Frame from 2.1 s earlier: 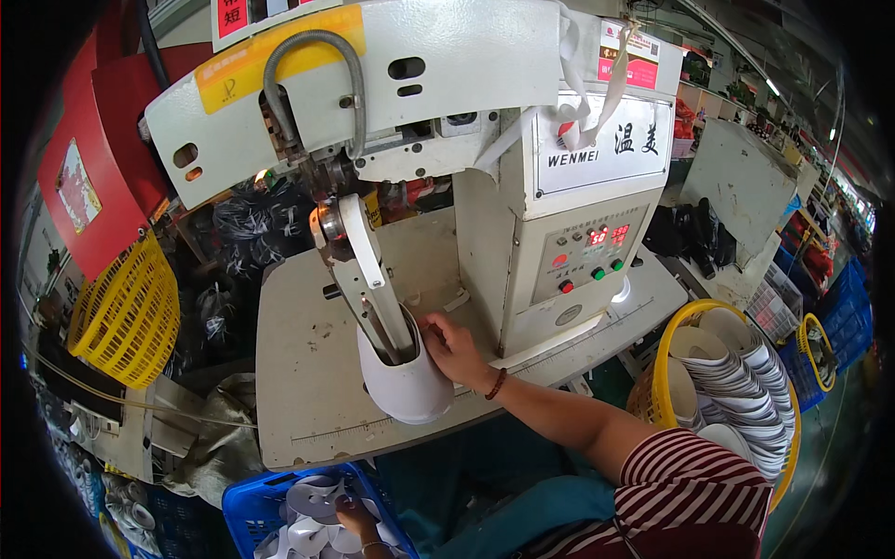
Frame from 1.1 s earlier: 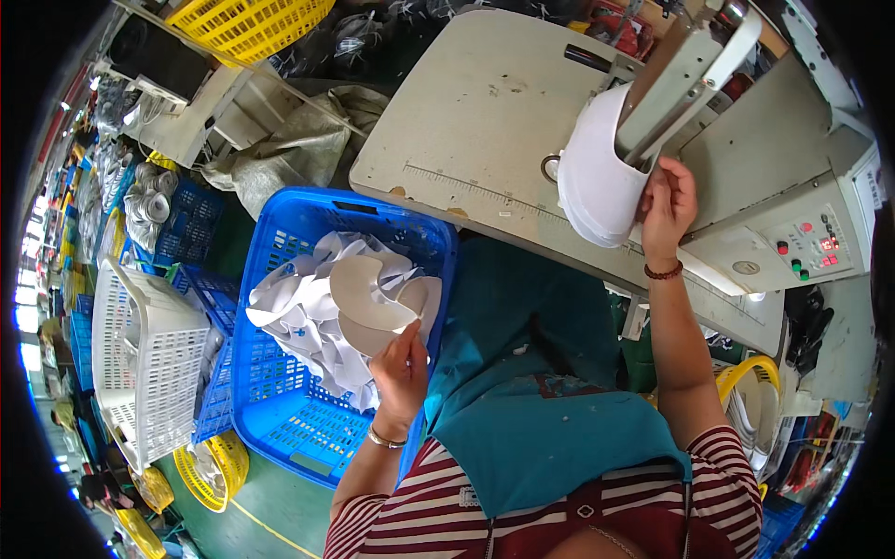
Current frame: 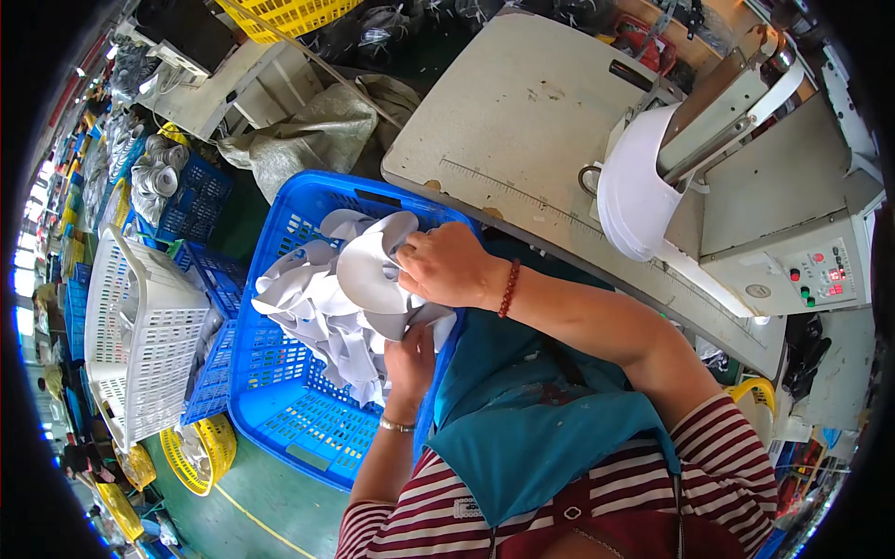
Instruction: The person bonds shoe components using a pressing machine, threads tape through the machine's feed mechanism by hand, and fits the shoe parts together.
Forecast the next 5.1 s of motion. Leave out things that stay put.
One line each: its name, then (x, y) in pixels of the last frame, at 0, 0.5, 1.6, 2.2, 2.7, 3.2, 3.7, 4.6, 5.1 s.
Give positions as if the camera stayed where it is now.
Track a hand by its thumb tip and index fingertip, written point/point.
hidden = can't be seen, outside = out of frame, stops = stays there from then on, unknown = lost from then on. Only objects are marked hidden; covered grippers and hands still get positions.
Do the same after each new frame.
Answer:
white shoe upper: (372, 277) (346, 294) (560, 270) (681, 283) (703, 299) (714, 308) (755, 177) (741, 82) (728, 86)
white shoe upper: hidden (307, 195) (515, 170) (491, 130) (653, 130) stops
left hand: (426, 332)/(427, 321) (433, 297)/(423, 275) (476, 190)/(490, 186) (454, 141)/(459, 133) (580, 205)/(597, 222) (721, 182)/(709, 226) (767, 146)/(753, 114) outside/(736, 15) outside/(720, 6)
right hand: (404, 275)/(416, 264) (417, 250)/(414, 230) (587, 316)/(601, 316) (716, 296)/(722, 287) (737, 261)/(736, 206) (744, 233)/(745, 175) (772, 180)/(745, 164) (788, 84)/(781, 79) (783, 79)/(777, 84)

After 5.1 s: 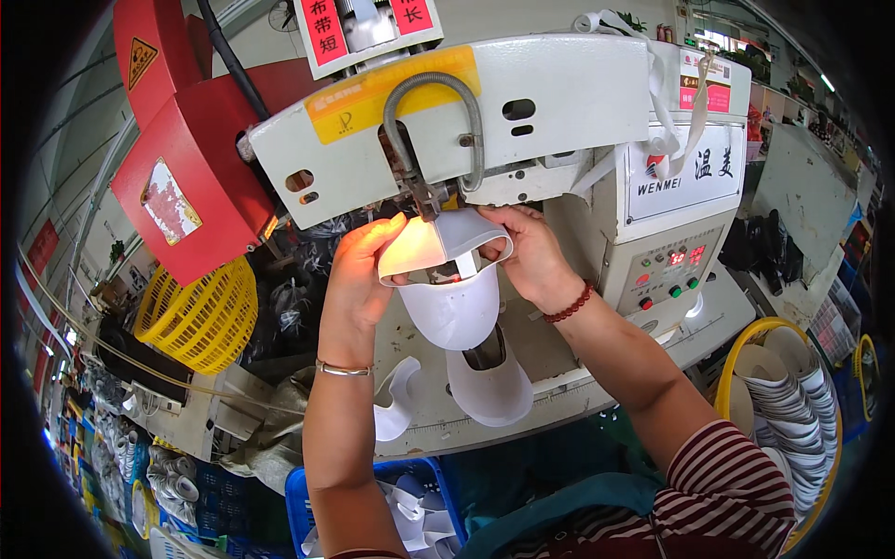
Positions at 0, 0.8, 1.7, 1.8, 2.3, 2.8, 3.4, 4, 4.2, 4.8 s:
white shoe upper: (450, 282) (458, 297) (475, 354) (481, 374) (494, 382) (497, 385) (501, 378) (478, 374) stops
white shoe upper: (396, 405) (396, 405) (396, 405) (396, 405) (396, 405) (362, 391) (379, 393) (420, 415) (432, 424) (472, 430)
left hand: (391, 216)/(403, 226) (392, 219)/(412, 228) (432, 287)/(451, 281) (442, 308)/(456, 304) (451, 322)/(452, 316) (408, 377)/(392, 354) (395, 395)/(387, 387) (463, 449)/(458, 436) (482, 450)/(476, 436) (519, 450)/(512, 432)
right hand: (489, 206)/(485, 222) (489, 214)/(485, 227) (491, 278)/(490, 289) (493, 297)/(496, 308) (506, 311)/(505, 317) (528, 343)/(521, 335) (533, 335)/(526, 328) (506, 418)/(495, 403) (518, 418)/(509, 397) (536, 397)/(528, 368)

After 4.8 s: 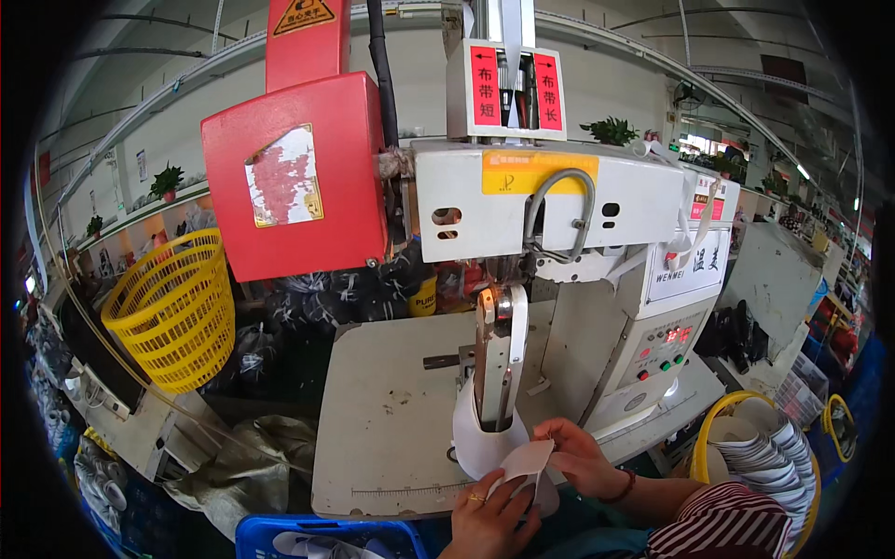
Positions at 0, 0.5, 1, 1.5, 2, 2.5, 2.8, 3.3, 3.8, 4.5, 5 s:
white shoe upper: (484, 442) (484, 442) (484, 442) (484, 442) (484, 442) (484, 442) (499, 442) (506, 439) (507, 434) (498, 443) (505, 398)
white shoe upper: (530, 468) (520, 488) (502, 456) (499, 451) (496, 460) (499, 460) (511, 463) (509, 461) (499, 457) (513, 489) (514, 468)
left hand: (532, 505)/(528, 488) (531, 516)/(530, 503) (510, 513)/(508, 502) (501, 509)/(498, 498) (502, 515)/(500, 506) (483, 496)/(484, 485) (470, 417)/(459, 388) (482, 405)/(472, 382) (474, 396)/(471, 378) (480, 367)/(489, 357) (464, 345)/(479, 333)
right hand: (548, 456)/(539, 432) (547, 459)/(538, 447) (585, 417)/(568, 419) (576, 423)/(560, 424) (568, 434)/(553, 433) (584, 424)/(562, 427) (562, 421)/(548, 429) (556, 429)/(544, 422) (554, 422)/(545, 414) (547, 433)/(533, 429) (564, 396)/(541, 396)

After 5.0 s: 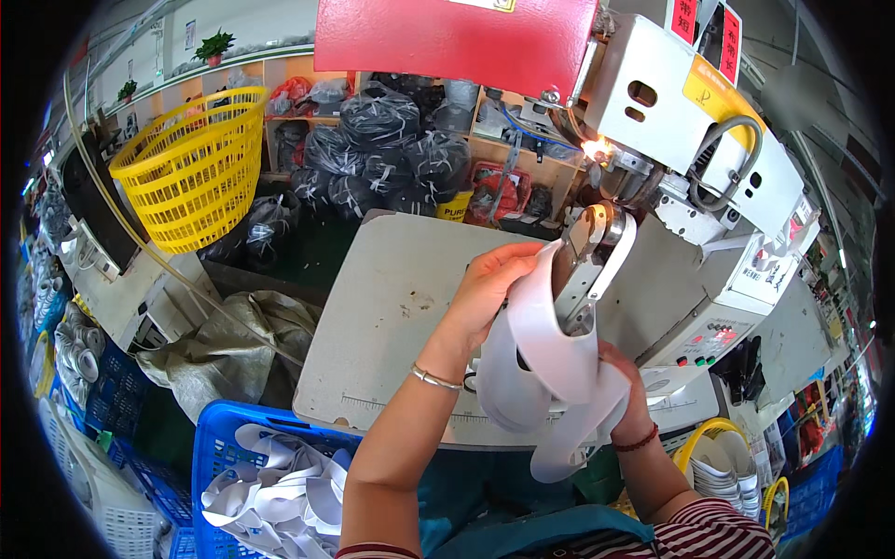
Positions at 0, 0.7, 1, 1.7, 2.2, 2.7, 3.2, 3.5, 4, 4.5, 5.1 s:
white shoe upper: (583, 422) (570, 434) (574, 429) (566, 427) (570, 421) (571, 419) (567, 422) (568, 429) (572, 442) (519, 448) (392, 375)
left hand: (532, 262)/(547, 254) (527, 330)/(526, 303) (530, 337)/(530, 311) (542, 350)/(536, 329) (528, 355)/(524, 338) (519, 355)/(515, 344) (520, 363)/(517, 353) (514, 370)/(507, 349) (559, 490)/(561, 433) (481, 452)/(497, 420) (360, 351)/(355, 343)
right hand: (609, 354)/(583, 345) (611, 355)/(584, 359) (607, 348)/(586, 350) (595, 353)/(577, 352) (586, 352)/(569, 349) (589, 348)/(566, 344) (588, 351)/(565, 345) (598, 362)/(589, 372) (607, 384)/(590, 401) (600, 402)/(580, 391) (595, 431)/(588, 428)

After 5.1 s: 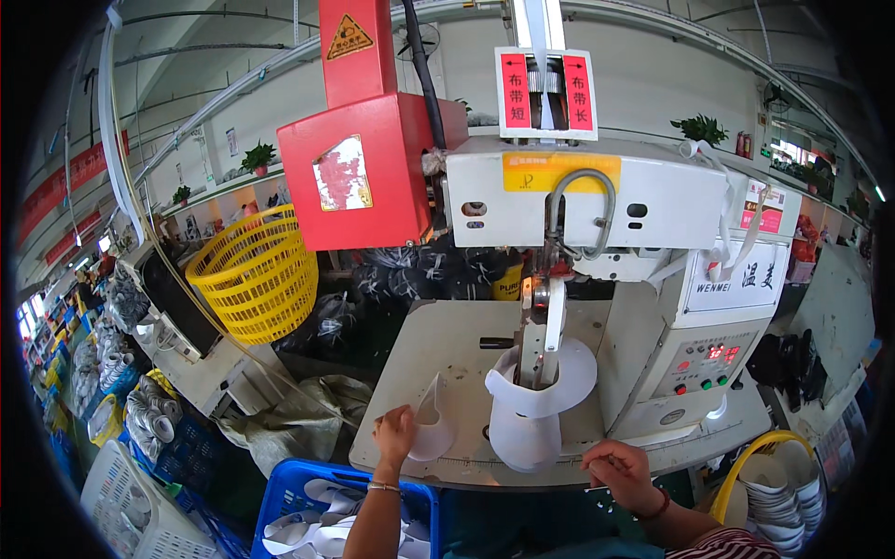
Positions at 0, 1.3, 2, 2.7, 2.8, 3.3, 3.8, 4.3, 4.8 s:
left hand: (410, 415)/(407, 410) (399, 419)/(403, 418) (386, 421)/(388, 419) (390, 420)/(393, 420) (387, 421)/(389, 422) (384, 423)/(387, 421) (410, 397)/(412, 383) (479, 348)/(486, 334) (496, 342)/(502, 327)
right hand: (595, 464)/(587, 463) (661, 446)/(660, 437) (611, 471)/(610, 471) (627, 456)/(627, 448) (636, 447)/(637, 438) (706, 401)/(712, 392) (695, 410)/(700, 403) (677, 409)/(668, 411) (684, 401)/(669, 408)

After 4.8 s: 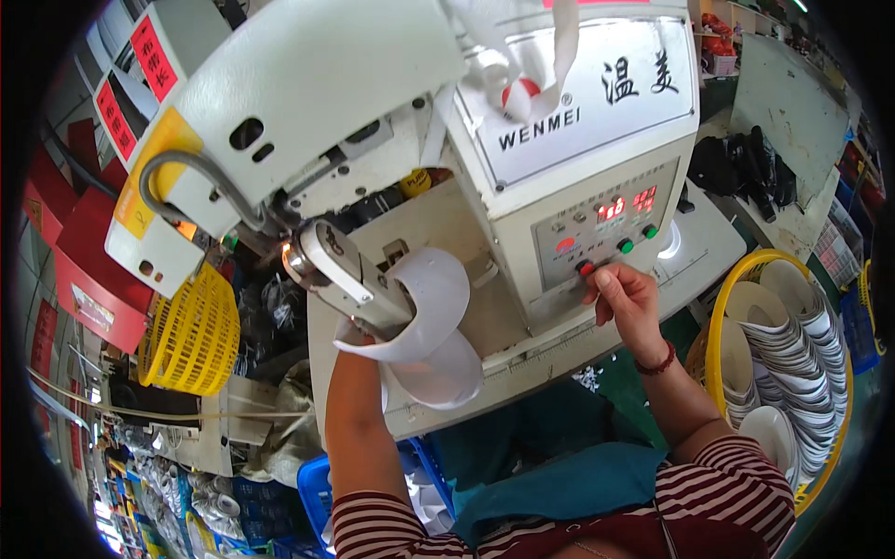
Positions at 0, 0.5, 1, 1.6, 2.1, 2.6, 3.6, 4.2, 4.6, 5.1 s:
left hand: (376, 271)/(374, 252) (375, 289)/(369, 268) (331, 329)/(331, 312) (307, 335)/(316, 319) (307, 324)/(315, 306) (296, 290)/(304, 272) (297, 284)/(303, 269) (294, 230)/(306, 216) (304, 228)/(312, 210) (305, 227)/(311, 222)
right hand: (605, 269)/(591, 281) (636, 244)/(617, 268) (644, 251)/(623, 274) (634, 270)/(615, 293) (574, 376)/(575, 364) (574, 331)/(576, 326) (601, 258)/(586, 280) (600, 284)/(583, 305) (579, 320)/(566, 329) (574, 323)/(563, 329)

